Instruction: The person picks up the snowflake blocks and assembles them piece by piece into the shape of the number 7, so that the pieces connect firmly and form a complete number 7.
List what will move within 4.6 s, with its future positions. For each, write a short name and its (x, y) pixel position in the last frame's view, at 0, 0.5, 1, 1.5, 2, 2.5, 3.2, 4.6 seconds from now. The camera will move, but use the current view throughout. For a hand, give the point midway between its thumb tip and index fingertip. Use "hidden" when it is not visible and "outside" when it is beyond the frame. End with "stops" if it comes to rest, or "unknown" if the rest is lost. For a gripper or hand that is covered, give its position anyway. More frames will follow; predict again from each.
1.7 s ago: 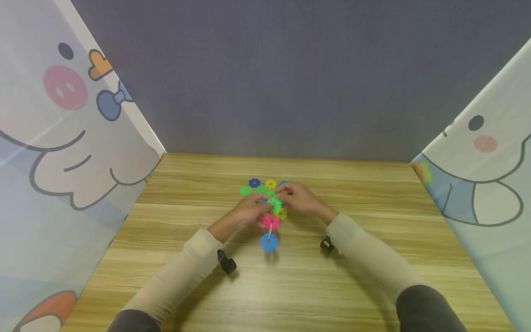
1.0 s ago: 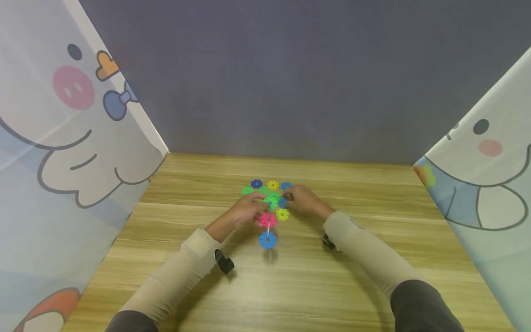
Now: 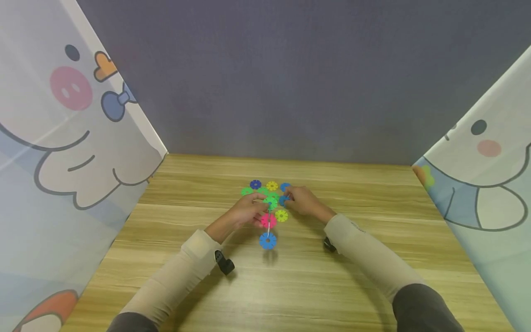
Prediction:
right hand: (285, 203) (287, 202) (285, 207) (283, 207) (280, 208) (278, 208) (282, 213) (284, 220)

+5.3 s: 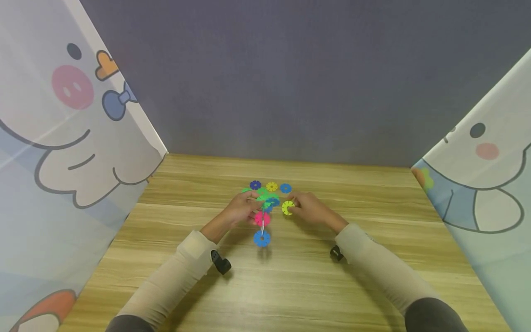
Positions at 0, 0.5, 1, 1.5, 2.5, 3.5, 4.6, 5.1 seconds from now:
multicolored snowflake block assembly: (262, 219) (263, 219) (264, 219) (267, 219) (271, 220) (267, 222) (261, 228) (259, 230)
left hand: (261, 203) (261, 203) (263, 202) (265, 202) (271, 202) (275, 200) (280, 211) (277, 214)
right hand: (286, 208) (287, 202) (286, 204) (287, 203) (286, 208) (284, 204) (283, 203) (288, 190)

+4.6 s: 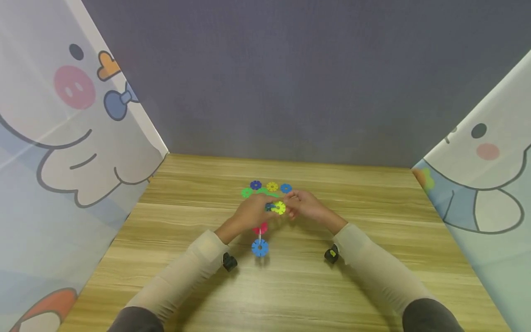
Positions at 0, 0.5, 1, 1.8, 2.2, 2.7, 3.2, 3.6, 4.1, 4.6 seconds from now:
blue snowflake block: (285, 188) (285, 188) (285, 188) (286, 188) (287, 188) (286, 187) (287, 194) (288, 200) (287, 205) (286, 204)
right hand: (283, 203) (288, 190) (287, 185) (288, 189) (290, 191) (289, 192) (289, 201) (289, 207) (287, 212) (285, 212)

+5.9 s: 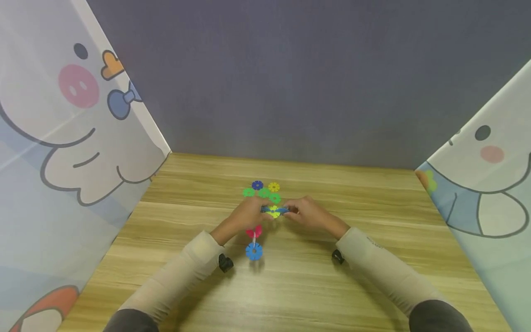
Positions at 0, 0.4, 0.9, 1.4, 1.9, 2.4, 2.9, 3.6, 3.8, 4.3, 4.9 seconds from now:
green snowflake block: (275, 198) (275, 198) (275, 198) (275, 198) (275, 198) (274, 197) (275, 198) (278, 197) (283, 199) (288, 205) (291, 210)
right hand: (283, 217) (287, 209) (281, 198) (277, 199) (274, 200) (276, 200) (276, 197) (280, 196) (284, 198) (290, 204) (292, 210)

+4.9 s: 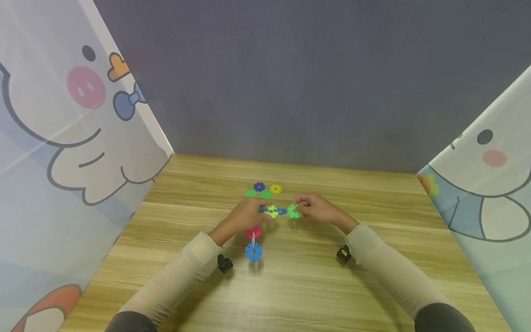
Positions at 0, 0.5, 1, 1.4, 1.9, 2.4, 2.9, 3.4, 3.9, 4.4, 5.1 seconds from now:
multicolored snowflake block assembly: (253, 231) (254, 231) (254, 232) (253, 230) (247, 234) (240, 244) (238, 245) (235, 246) stops
blue snowflake block: (281, 211) (283, 211) (283, 210) (282, 209) (278, 211) (275, 213) (272, 212) (270, 214) stops
green snowflake block: (294, 211) (292, 213) (291, 214) (290, 213) (286, 215) (283, 216) (280, 214) (278, 215) stops
left hand: (272, 214) (273, 214) (274, 213) (273, 212) (280, 216) (287, 219) (281, 216) (276, 220) stops
right hand: (294, 211) (292, 213) (290, 213) (289, 212) (287, 214) (284, 214) (283, 211) (281, 202) (280, 190) stops

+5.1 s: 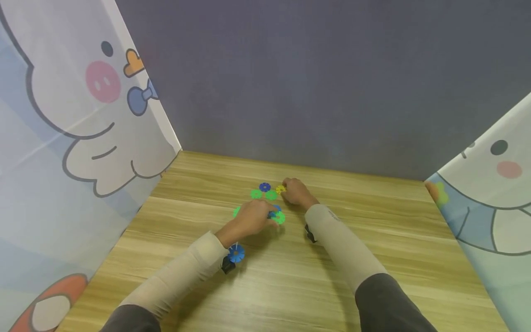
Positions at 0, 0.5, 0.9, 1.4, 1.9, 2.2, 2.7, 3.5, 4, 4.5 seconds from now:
golden yellow snowflake block: (280, 189) (282, 190) (284, 190) (284, 197) (286, 204) (287, 208) (288, 208) (286, 209) (286, 211) (284, 215)
right hand: (283, 190) (287, 194) (286, 195) (286, 203) (287, 211) (286, 214) (287, 215) (285, 216) (284, 219) (288, 217)

